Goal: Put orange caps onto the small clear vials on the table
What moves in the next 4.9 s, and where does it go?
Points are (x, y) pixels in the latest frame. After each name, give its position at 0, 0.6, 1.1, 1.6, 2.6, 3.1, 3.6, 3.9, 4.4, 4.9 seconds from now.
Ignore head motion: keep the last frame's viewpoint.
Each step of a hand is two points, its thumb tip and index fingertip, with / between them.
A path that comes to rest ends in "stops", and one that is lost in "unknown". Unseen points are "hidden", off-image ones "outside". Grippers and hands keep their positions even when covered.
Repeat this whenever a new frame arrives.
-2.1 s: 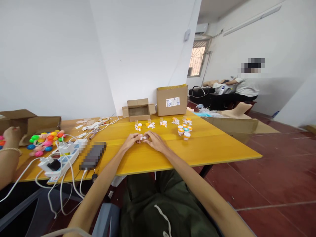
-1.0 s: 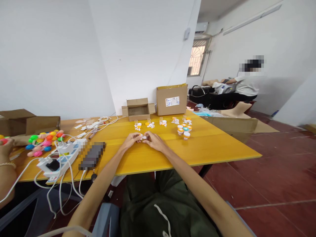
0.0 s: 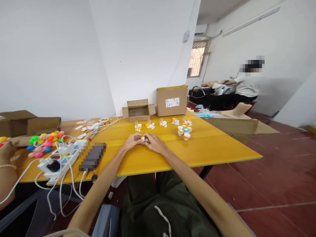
small vial with orange and white cap: (143, 139) (144, 138) (144, 138) (144, 139) (144, 139) (145, 139) (150, 138) (163, 140) (188, 144) (195, 138)
left hand: (145, 142)/(144, 138) (144, 139)/(144, 139) (145, 139)/(144, 139) (145, 139)/(144, 139) (144, 139)/(145, 139) (145, 141)/(145, 139) (145, 141)/(145, 139) (143, 139)/(143, 139) (137, 138)/(137, 138) (138, 136)/(137, 130)
right hand: (142, 143)/(141, 139) (143, 142)/(142, 138) (143, 142)/(142, 139) (143, 142)/(142, 139) (143, 142)/(143, 139) (144, 142)/(143, 139) (149, 142)/(148, 137) (161, 143)/(160, 139) (185, 147)/(185, 143) (190, 140)/(192, 137)

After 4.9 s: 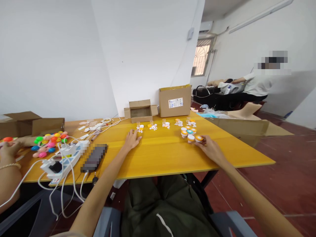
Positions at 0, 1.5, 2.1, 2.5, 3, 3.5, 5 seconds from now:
small clear vial: (138, 124) hidden (138, 132) (137, 134) stops
round white lid: (142, 126) hidden (141, 136) stops
small orange cap: (138, 127) hidden hidden hidden (135, 139) stops
left hand: (140, 137)/(139, 131) (143, 130)/(144, 128) (142, 138)/(143, 135) (141, 141)/(143, 138) (135, 141)/(139, 140) stops
right hand: (194, 142)/(196, 139) (198, 142)/(199, 136) (149, 139)/(145, 137) (141, 140)/(139, 138) (140, 140)/(138, 141) stops

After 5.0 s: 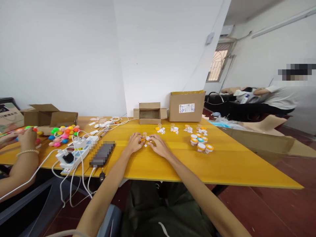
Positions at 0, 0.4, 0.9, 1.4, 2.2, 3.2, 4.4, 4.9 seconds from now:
left hand: (143, 142)/(144, 140) (143, 142)/(144, 140) (143, 140)/(143, 139) (142, 138)/(142, 137) (141, 130)/(140, 131) (145, 137)/(143, 137) (148, 146)/(147, 144) (147, 147)/(148, 145)
right hand: (148, 143)/(146, 143) (146, 145)/(145, 144) (148, 142)/(144, 141) (146, 144)/(142, 143) (153, 139)/(149, 139) (151, 142)/(146, 142) stops

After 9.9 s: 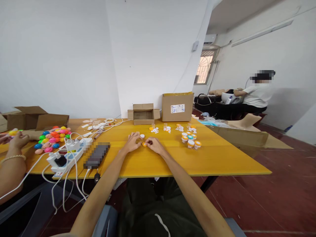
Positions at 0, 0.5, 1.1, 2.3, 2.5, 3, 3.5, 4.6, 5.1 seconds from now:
left hand: (140, 143)/(143, 142) (134, 141)/(138, 140) (136, 144)/(136, 145) (146, 143)/(145, 144) stops

